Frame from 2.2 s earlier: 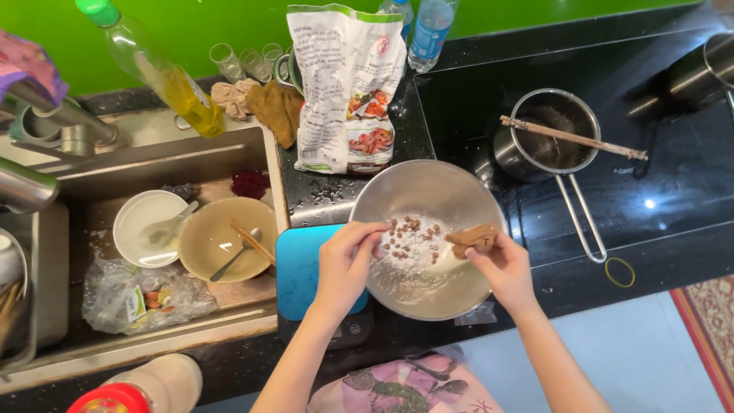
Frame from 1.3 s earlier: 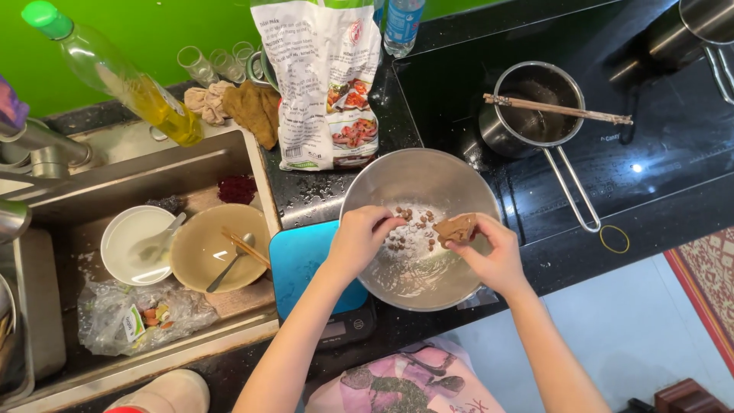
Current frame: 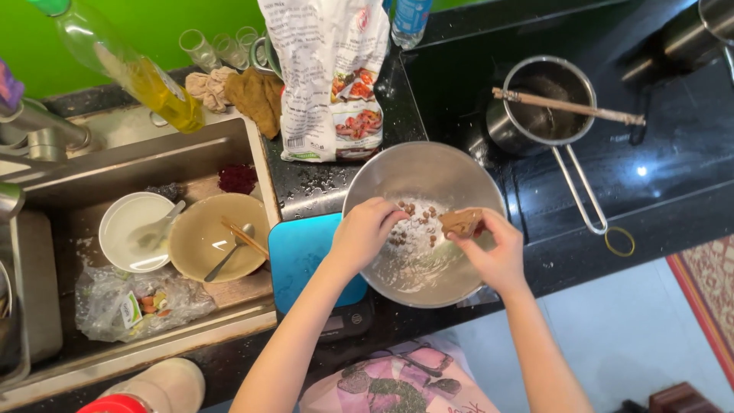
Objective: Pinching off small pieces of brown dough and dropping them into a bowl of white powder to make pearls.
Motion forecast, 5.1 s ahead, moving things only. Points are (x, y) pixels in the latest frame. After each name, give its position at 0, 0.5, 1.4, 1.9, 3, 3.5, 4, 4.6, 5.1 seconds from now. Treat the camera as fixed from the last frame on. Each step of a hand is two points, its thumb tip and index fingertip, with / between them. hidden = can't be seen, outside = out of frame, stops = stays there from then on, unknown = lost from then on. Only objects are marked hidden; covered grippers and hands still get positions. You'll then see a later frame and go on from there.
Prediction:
lump of brown dough: (462, 223) (457, 217) (454, 218) (453, 226) (428, 293) (477, 242) (466, 238) (468, 237) (463, 231)
left hand: (402, 218)/(398, 215) (394, 220)/(396, 213) (414, 215)/(400, 215) (404, 217)/(404, 183) (388, 296)/(390, 290) (386, 250)/(392, 247) (390, 218)/(401, 205) (410, 242)/(411, 237) (406, 258)/(404, 251)
right hand: (453, 235)/(460, 218) (445, 232)/(456, 218) (447, 234)/(456, 214) (447, 243)/(455, 225) (432, 307)/(422, 281) (475, 252)/(472, 235) (465, 253)/(464, 235) (466, 252)/(468, 233) (453, 244)/(461, 223)

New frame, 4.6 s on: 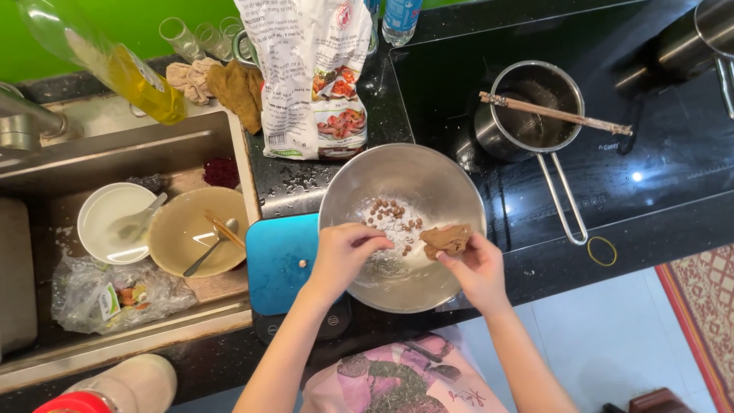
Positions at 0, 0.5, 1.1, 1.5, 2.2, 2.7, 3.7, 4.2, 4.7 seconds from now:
lump of brown dough: (445, 240) (439, 234) (439, 235) (446, 235) (440, 246) (416, 266) (421, 244) (449, 229) (453, 223)
left hand: (384, 244)/(386, 238) (380, 260)/(378, 252) (388, 264)/(374, 255) (403, 269)/(390, 243) (413, 263)/(425, 244) (378, 289)/(381, 276) (384, 253)/(379, 246) (370, 240)/(381, 238) (353, 229)/(364, 226)
right hand: (442, 255)/(445, 236) (428, 247)/(437, 226) (429, 247)/(440, 224) (444, 249)/(443, 230) (445, 254)/(431, 244) (418, 282)/(413, 258) (423, 259)/(421, 233) (450, 242)/(446, 222) (453, 236)/(447, 214)

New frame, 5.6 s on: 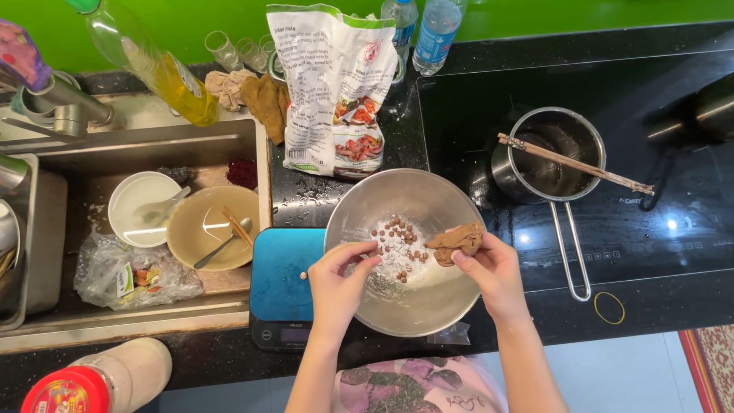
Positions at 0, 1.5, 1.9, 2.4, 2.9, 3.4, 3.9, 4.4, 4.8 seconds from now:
lump of brown dough: (456, 242) (321, 270) (320, 268) (316, 272) (304, 279) (311, 280) (317, 286) (324, 285) (326, 279)
steel mixing bowl: (406, 252) (408, 250) (417, 248) (408, 246) (415, 250) (411, 271) (407, 278) (405, 265) (402, 246)
left hand: (377, 258)/(374, 243) (316, 246)/(324, 245) (310, 250)/(328, 249) (301, 257)/(321, 253) (284, 267)/(308, 262) (295, 261)/(314, 262) (304, 265)/(320, 266) (312, 263)/(328, 267) (319, 256)/(332, 260)
right hand: (457, 255)/(454, 234) (469, 267)/(461, 259) (472, 281)/(467, 266) (473, 272)/(467, 256) (477, 272)/(474, 252) (478, 279)/(474, 252) (475, 274)/(471, 242) (465, 238)/(451, 208) (441, 188)/(451, 147)

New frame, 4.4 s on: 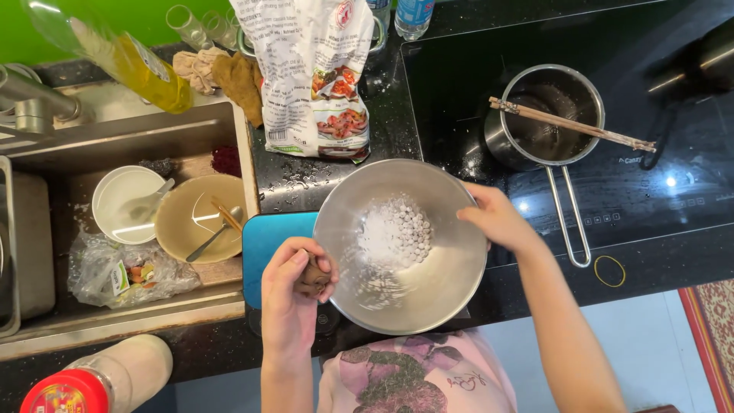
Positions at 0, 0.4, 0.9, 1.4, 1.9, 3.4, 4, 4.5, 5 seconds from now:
lump of brown dough: (312, 275) (316, 269) (378, 248) (387, 248) (386, 242) (348, 239) (356, 258) (386, 277) (385, 271)
steel mixing bowl: (400, 247) (395, 228) stops
small brown dough pearl: hidden hidden hidden hidden (412, 242) (425, 231) (410, 224) (382, 226) (382, 226)
left hand: (298, 254)/(316, 257) (306, 246)/(321, 248) (381, 257)/(389, 229) (392, 253)/(396, 237) (390, 244)/(397, 231) (349, 240)/(358, 226) (354, 260)/(366, 241) (389, 287)/(401, 269) (387, 278)/(398, 264)
right hand: (460, 216)/(444, 186) (432, 165)/(442, 120) (421, 249)/(416, 229) (403, 257)/(406, 243) (415, 247)/(419, 240) (427, 237)/(427, 226) (409, 232)/(415, 222) (402, 284)/(395, 258) (402, 266)/(406, 255)

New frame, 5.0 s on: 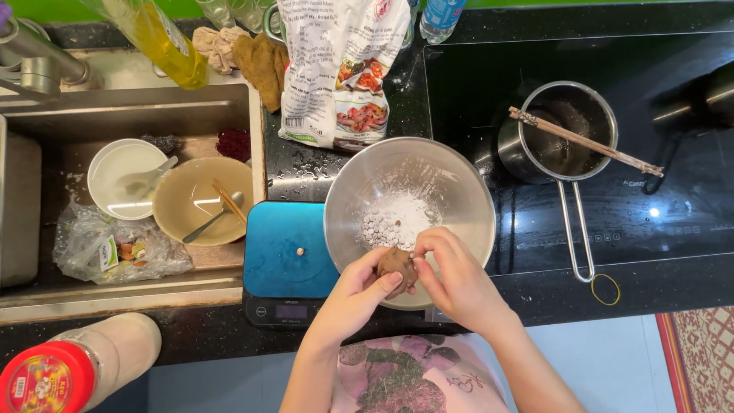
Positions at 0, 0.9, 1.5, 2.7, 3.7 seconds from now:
lump of brown dough: (397, 268) (372, 257) (373, 255) (375, 259) (363, 261)
left hand: (399, 275)/(409, 262) (375, 260)/(387, 247) (376, 259)/(389, 243) (380, 265)/(380, 232) (362, 265)/(362, 259)
right hand: (416, 264)/(421, 253) (460, 223)/(445, 215) (440, 238)/(433, 233) (424, 248)/(416, 223) (456, 229)/(448, 243)

